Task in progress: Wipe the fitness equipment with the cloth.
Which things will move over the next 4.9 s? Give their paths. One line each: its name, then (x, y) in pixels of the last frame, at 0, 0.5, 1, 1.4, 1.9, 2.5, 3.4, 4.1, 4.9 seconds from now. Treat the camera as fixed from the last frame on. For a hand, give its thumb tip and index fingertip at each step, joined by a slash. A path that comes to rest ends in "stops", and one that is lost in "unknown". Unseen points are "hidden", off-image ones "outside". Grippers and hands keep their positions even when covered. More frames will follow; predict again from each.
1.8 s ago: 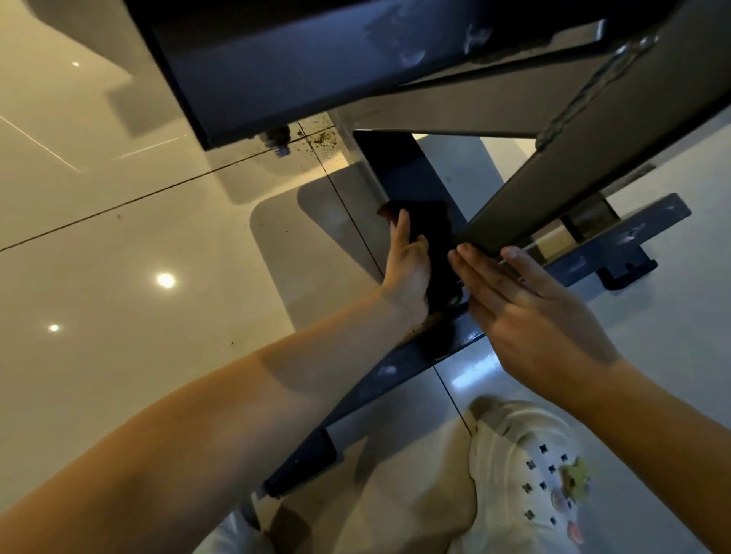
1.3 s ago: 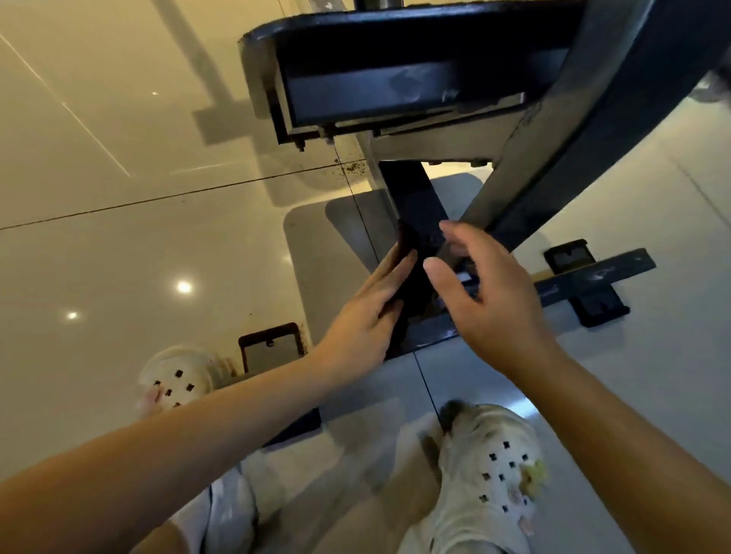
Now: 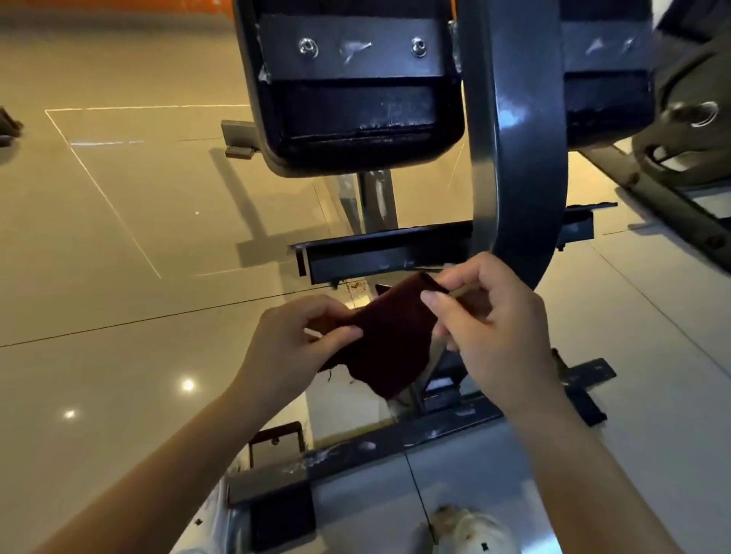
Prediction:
dark red cloth: (391, 337) (355, 280) (341, 288) (359, 282) (388, 279) (353, 290) (384, 289) (364, 223) (328, 97)
left hand: (362, 329)/(366, 325) (333, 256)/(340, 231) (325, 279)/(322, 222) (318, 264)/(326, 221) (323, 273)/(316, 222) (313, 271)/(310, 222) (333, 275)/(343, 230) (408, 69)/(451, 41) (258, 42)/outside
right hand: (424, 291)/(436, 288) (396, 275)/(405, 250) (321, 298)/(351, 253) (325, 284)/(374, 250) (371, 275)/(419, 242) (343, 288)/(384, 246) (387, 299)/(393, 252) (464, 69)/outside (403, 14)/(400, 3)

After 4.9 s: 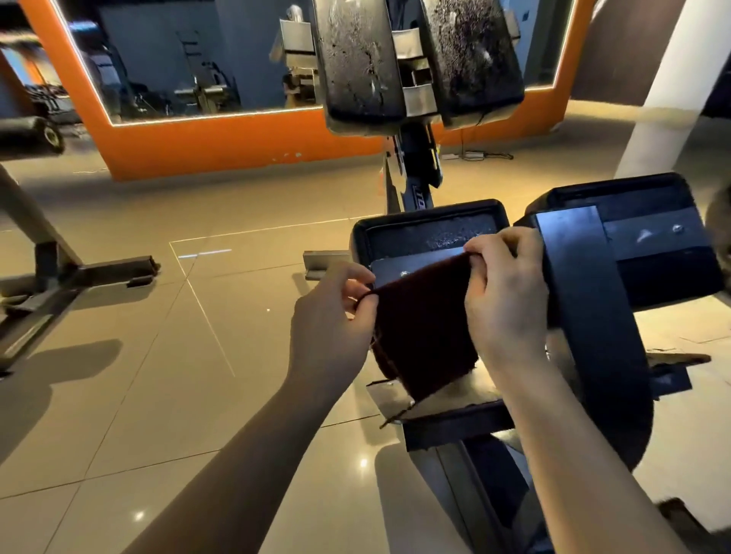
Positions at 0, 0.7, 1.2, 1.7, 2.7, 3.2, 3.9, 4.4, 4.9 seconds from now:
dark red cloth: (425, 322) (441, 295) (444, 304) (439, 306) (455, 325) (454, 350) (372, 461) (331, 395) (325, 320)
left hand: (376, 293)/(373, 275) (377, 297)/(367, 261) (372, 289)/(368, 266) (378, 320)/(376, 274) (363, 339)/(367, 300) (349, 360)/(352, 323) (328, 415)/(315, 362) (322, 322)/(339, 282) (285, 263)/(282, 244)
right hand: (477, 258)/(473, 248) (434, 284)/(460, 241) (453, 296)/(478, 253) (425, 306)/(450, 255) (465, 316)/(480, 299) (470, 333)/(473, 301) (330, 396)/(338, 366) (344, 372)/(345, 339) (364, 305)/(359, 300)

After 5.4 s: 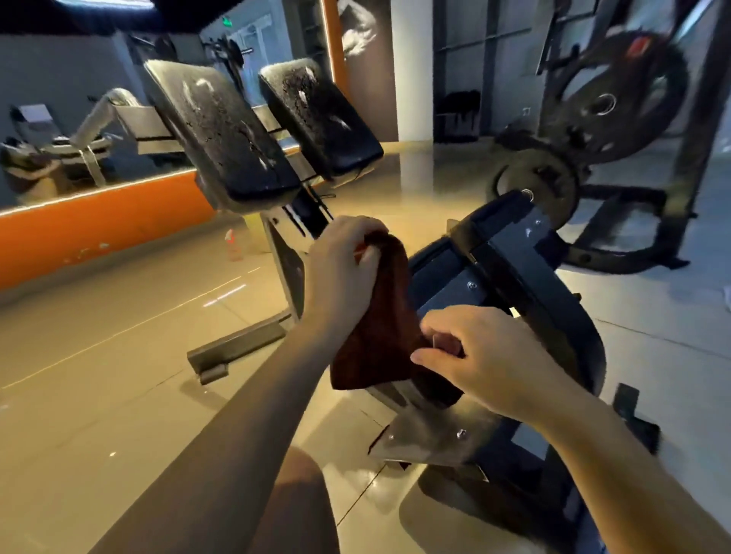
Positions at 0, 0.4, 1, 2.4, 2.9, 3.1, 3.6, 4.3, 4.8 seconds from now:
dark red cloth: (379, 320) (412, 327) (437, 304) (371, 331) (407, 320) (427, 287) (380, 316) (428, 280) (371, 313)
left hand: (371, 247)/(383, 229) (424, 306)/(431, 289) (452, 281)/(466, 261) (366, 289)/(383, 276) (427, 248)/(440, 244) (436, 241)/(447, 233) (374, 276)/(396, 261) (440, 243)/(452, 255) (374, 278)/(398, 252)
right hand: (403, 349)/(423, 355) (455, 312)/(459, 293) (465, 298)/(460, 291) (410, 311)/(423, 291) (397, 283)/(426, 267) (409, 288)/(427, 266) (411, 292)/(434, 273) (419, 297)/(429, 274) (416, 296)/(436, 276)

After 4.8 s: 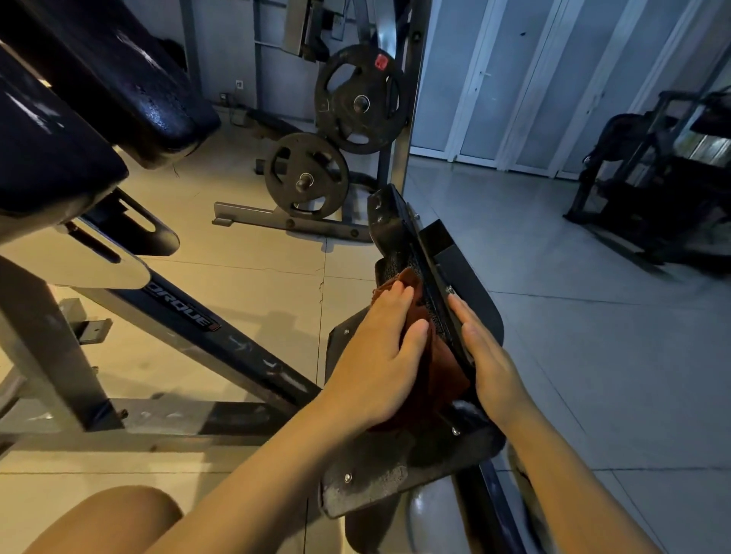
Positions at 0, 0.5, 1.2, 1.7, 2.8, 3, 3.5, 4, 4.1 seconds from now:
dark red cloth: (425, 360) (398, 293) (399, 308) (408, 324) (397, 351) (426, 403) (461, 400) (476, 419) (480, 420)
left hand: (423, 315)/(415, 274) (402, 247)/(402, 237) (408, 263)/(412, 244) (430, 285)/(416, 258) (400, 297)/(419, 284) (407, 343)/(410, 306) (441, 389)/(410, 348) (480, 427)/(439, 398) (489, 425)/(453, 403)
right hand: (462, 321)/(448, 292) (464, 324)/(449, 294) (464, 323)/(448, 293) (465, 324)/(452, 294) (460, 322)/(440, 298) (459, 326)/(440, 303) (458, 325)/(438, 302) (469, 337)/(436, 301) (471, 339)/(435, 299)

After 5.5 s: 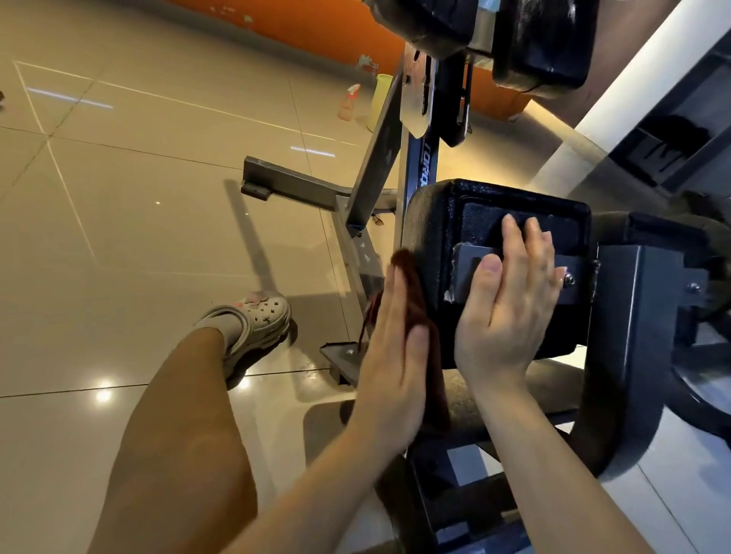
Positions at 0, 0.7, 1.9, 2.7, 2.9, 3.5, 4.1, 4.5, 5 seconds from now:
dark red cloth: (413, 331) (422, 282) (417, 304) (399, 313) (392, 204) (401, 455) (390, 307) (388, 348) (300, 263)
left hand: (427, 315)/(403, 261) (428, 261)/(405, 213) (430, 295)/(415, 242) (416, 308)/(406, 259) (444, 202)/(444, 158) (391, 384)/(418, 343) (370, 216)/(402, 170) (379, 269)/(388, 242) (319, 232)/(317, 186)
right hand: (499, 258)/(515, 218) (499, 259)/(514, 220) (496, 257)/(513, 217) (496, 258)/(512, 217) (494, 259)/(511, 218) (490, 255)/(507, 215) (416, 316)/(419, 296) (419, 254)/(403, 236) (377, 169)/(372, 163)

